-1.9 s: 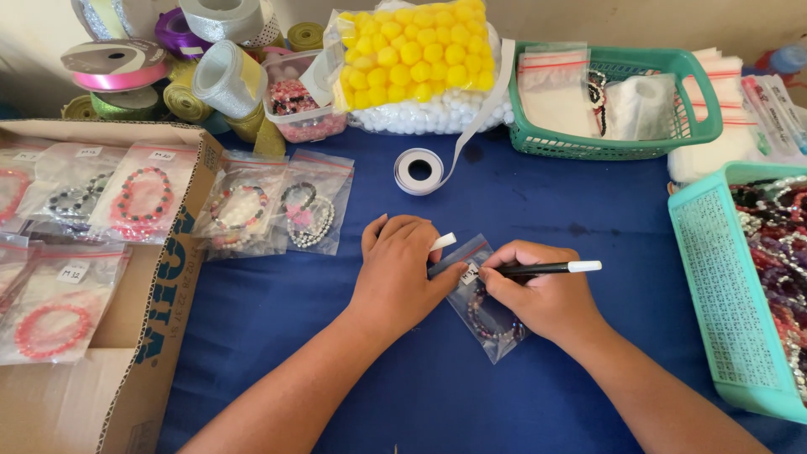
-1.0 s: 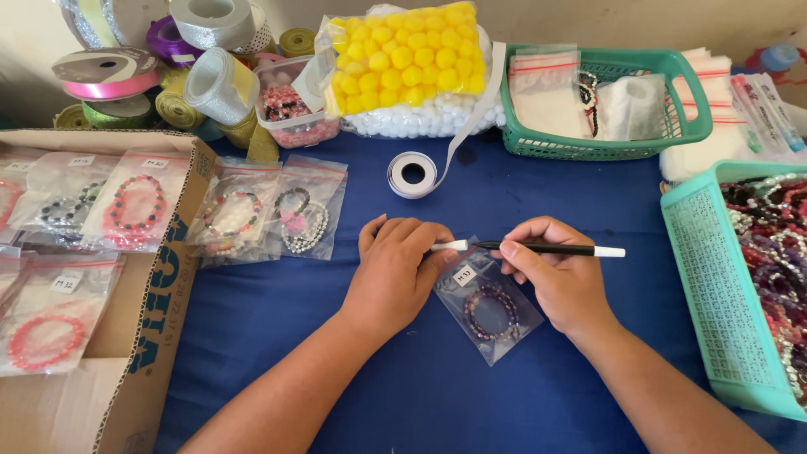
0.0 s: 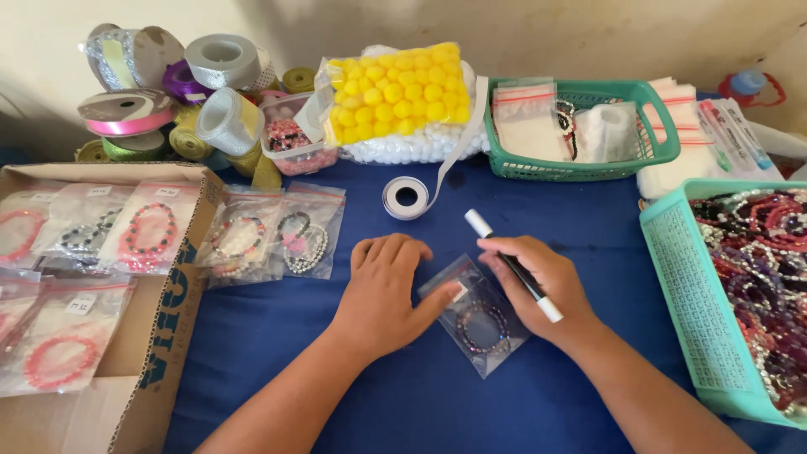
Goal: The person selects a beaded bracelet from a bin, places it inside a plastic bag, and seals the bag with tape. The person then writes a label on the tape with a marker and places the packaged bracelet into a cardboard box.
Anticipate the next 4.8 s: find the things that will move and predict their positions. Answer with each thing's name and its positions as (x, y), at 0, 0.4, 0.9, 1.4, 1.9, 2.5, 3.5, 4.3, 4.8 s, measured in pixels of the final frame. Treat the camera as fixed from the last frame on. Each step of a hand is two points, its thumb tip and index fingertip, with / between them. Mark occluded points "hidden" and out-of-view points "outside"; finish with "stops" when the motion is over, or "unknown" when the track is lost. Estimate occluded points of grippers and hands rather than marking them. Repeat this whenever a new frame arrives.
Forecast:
black marker with white end: (520, 274) (466, 239) stops
white marker cap: (478, 223) (454, 207) stops
zip bag with purple bead bracelet: (477, 318) (473, 321) (470, 326) (465, 326) (448, 297) (223, 287) (61, 294) (55, 334) (55, 334)
left hand: (454, 289)/(427, 259) (447, 306)/(431, 274) (446, 306)/(437, 275) (441, 300)/(435, 277) (452, 287)/(444, 277) (182, 300)/(176, 272) (69, 301)/(47, 284) (260, 253)/(246, 209) (334, 241)/(327, 191)
right hand: (492, 264)/(483, 241) (512, 257)/(491, 242) (475, 294)/(474, 273) (470, 294)/(465, 277) (467, 281)/(467, 243) (286, 277)/(286, 233) (26, 278)/(11, 210) (362, 279)/(358, 247) (435, 272)/(438, 248)

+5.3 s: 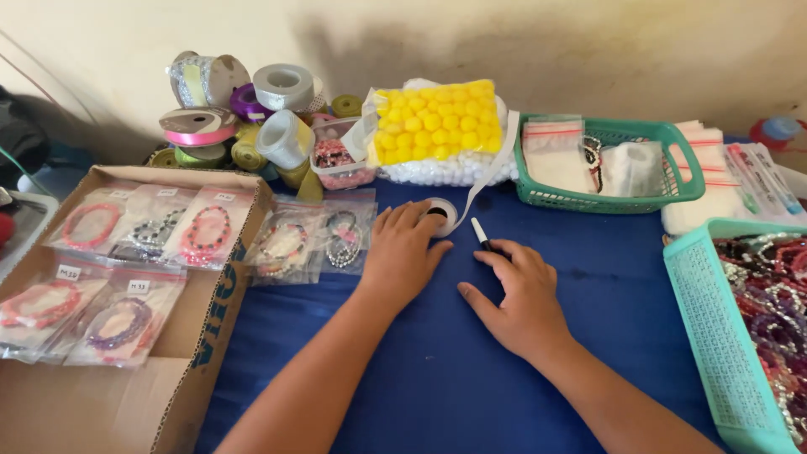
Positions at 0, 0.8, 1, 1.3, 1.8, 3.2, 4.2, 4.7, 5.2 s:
zip bag with black and pink bracelet: (345, 223) (348, 212) (386, 225) (438, 262) (462, 284) (467, 304) stops
left hand: (445, 243)/(438, 217) (344, 232)/(341, 230) (387, 252)/(382, 249) (480, 292)/(448, 283) (490, 312)/(466, 265) (459, 246)/(453, 235) (449, 237)/(448, 230) (444, 248)/(443, 237) (457, 255)/(446, 243)
right hand: (464, 289)/(479, 254) (464, 289)/(479, 253) (465, 286)/(481, 249) (481, 277)/(499, 241) (503, 258)/(516, 229) (470, 247)/(463, 235) (477, 243)/(473, 237) (476, 246)/(472, 242) (475, 246)/(464, 241)

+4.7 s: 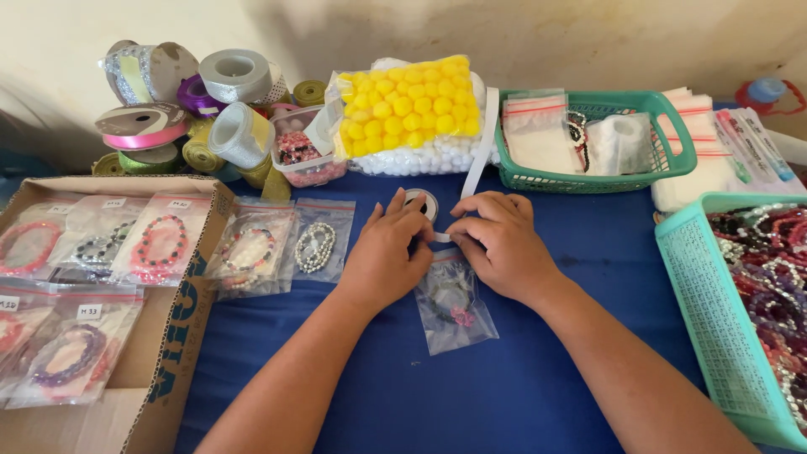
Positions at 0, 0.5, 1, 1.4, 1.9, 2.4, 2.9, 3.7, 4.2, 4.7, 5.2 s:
black marker with white end: hidden hidden hidden hidden hidden (515, 248) (532, 299) (534, 314) (539, 319) (556, 279) (549, 287)
white marker cap: hidden hidden hidden hidden hidden (499, 220) (483, 283) (468, 325) (474, 348) (438, 289) (450, 297)
zip bag with black and pink bracelet: (453, 303) (453, 303) (453, 303) (453, 303) (465, 308) (482, 291) (496, 314) (496, 314) (496, 314) (496, 314) (504, 320)
small white label sticker: hidden hidden hidden (444, 273) (443, 276) (452, 272) (471, 292) stops
left hand: (426, 246)/(423, 234) (440, 252)/(428, 241) (433, 259)/(434, 248) (436, 279)/(440, 272) (438, 313)/(446, 284) (445, 331)/(448, 274) (462, 310)/(454, 241) (481, 318)/(466, 305) (470, 341)/(468, 350) (455, 289)/(429, 284) (473, 314)/(448, 303)
right hand: (459, 242)/(454, 238) (457, 242)/(446, 238) (467, 232)/(458, 226) (465, 226)/(459, 221) (466, 233)/(458, 223) (499, 247)/(522, 231) (512, 280)/(506, 264) (495, 303)/(488, 299) (501, 318)/(490, 323) (511, 265)/(504, 265) (500, 275)/(498, 266)

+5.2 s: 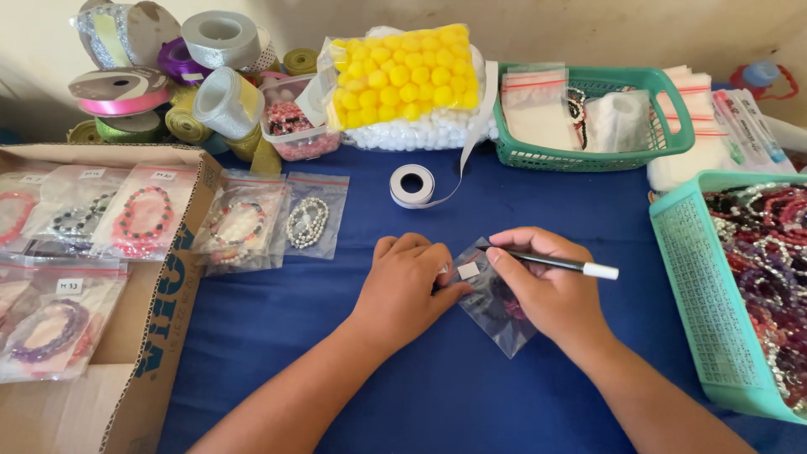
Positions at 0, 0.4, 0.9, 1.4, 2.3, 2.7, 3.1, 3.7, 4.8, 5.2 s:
black marker with white end: (547, 260) (528, 269) (518, 276) (514, 278) (517, 277) (519, 277) (521, 277) (530, 275) (510, 279) (513, 278)
white marker cap: (445, 269) (428, 261) (423, 262) (421, 263) (418, 264) (416, 265) (416, 265) (420, 248) (411, 254) (411, 254)
left hand: (466, 293)/(440, 281) (458, 277)/(431, 280) (454, 272)/(429, 280) (454, 271)/(429, 282) (453, 273)/(428, 282) (453, 273)/(427, 282) (453, 273)/(427, 282) (453, 271)/(432, 261) stops
right hand: (494, 254)/(491, 245) (481, 269)/(481, 267) (475, 274)/(474, 269) (473, 276)/(474, 271) (479, 272)/(481, 268) (478, 273)/(483, 270) (480, 271)/(485, 270) (481, 274)/(482, 270) (468, 278)/(470, 274) (472, 277)/(476, 277)

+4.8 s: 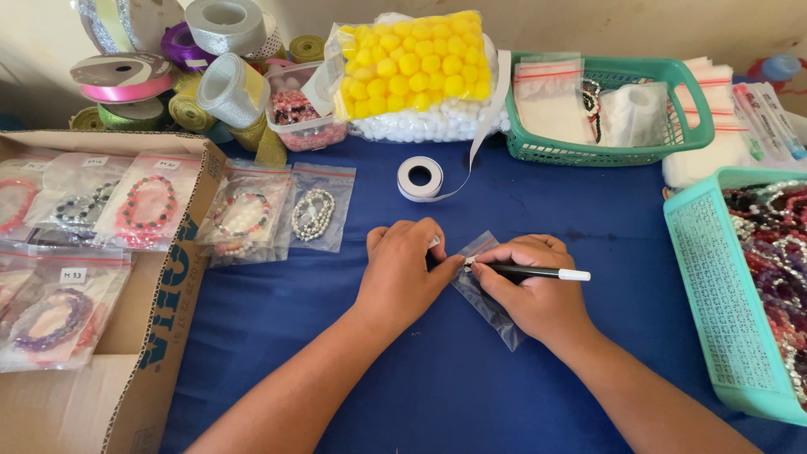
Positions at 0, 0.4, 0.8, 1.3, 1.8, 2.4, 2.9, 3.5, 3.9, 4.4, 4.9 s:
black marker with white end: (530, 271) (533, 270) (567, 257) (550, 255) (537, 261) (543, 233) (528, 237) (477, 230) stops
white marker cap: (434, 242) (433, 243) (441, 246) (451, 251) (467, 263) (562, 186) (541, 186) (471, 185) stops
zip bag with black and pink bracelet: (489, 294) (489, 294) (498, 292) (498, 292) (498, 292) (493, 297) (486, 307) (480, 323) (478, 336) (361, 272) outside
small white label sticker: (469, 262) (469, 262) (469, 262) (469, 262) (469, 262) (469, 262) (464, 276) (457, 293) (455, 302) (367, 236) outside
left hand: (461, 261)/(437, 257) (461, 261)/(436, 257) (437, 236)/(445, 241) (464, 260)/(458, 249) (472, 269)/(471, 259) (468, 295)/(447, 259) (461, 297)/(453, 254) (452, 315)/(433, 284) (449, 323)/(435, 292) (336, 261)/(327, 262) outside
right hand: (476, 269)/(478, 265) (480, 269)/(484, 268) (510, 245)/(515, 243) (519, 248)/(514, 249) (500, 265)/(499, 260) (512, 244)/(509, 229) (489, 273)/(494, 251) (548, 255)/(513, 220) (471, 302)/(474, 291) (394, 273)/(390, 242) (52, 257)/(60, 240)

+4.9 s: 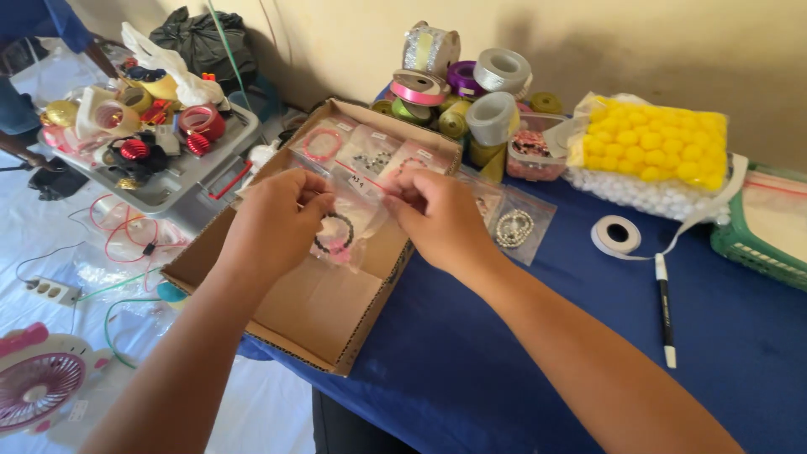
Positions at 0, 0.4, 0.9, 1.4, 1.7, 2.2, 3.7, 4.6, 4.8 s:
zip bag with silver bead bracelet: (516, 227) (516, 227) (516, 227) (516, 227) (534, 225) (538, 232) (636, 345) stops
small white label sticker: (357, 182) (346, 192) (351, 200) (356, 208) stops
left hand: (326, 198)/(326, 195) (326, 204)/(314, 193) (351, 233)/(353, 206) (458, 230)/(458, 215) (557, 275)/(548, 246) (608, 288)/(577, 229) (616, 254)/(629, 244) (633, 277)/(631, 268) (647, 289)/(628, 269)
right hand: (386, 203)/(390, 194) (362, 209)/(371, 177) (423, 207)/(436, 189) (557, 274)/(570, 257) (594, 321)/(606, 302) (656, 330)/(661, 300) (678, 312)/(681, 282) (664, 280)/(653, 270) (663, 281)/(652, 272)

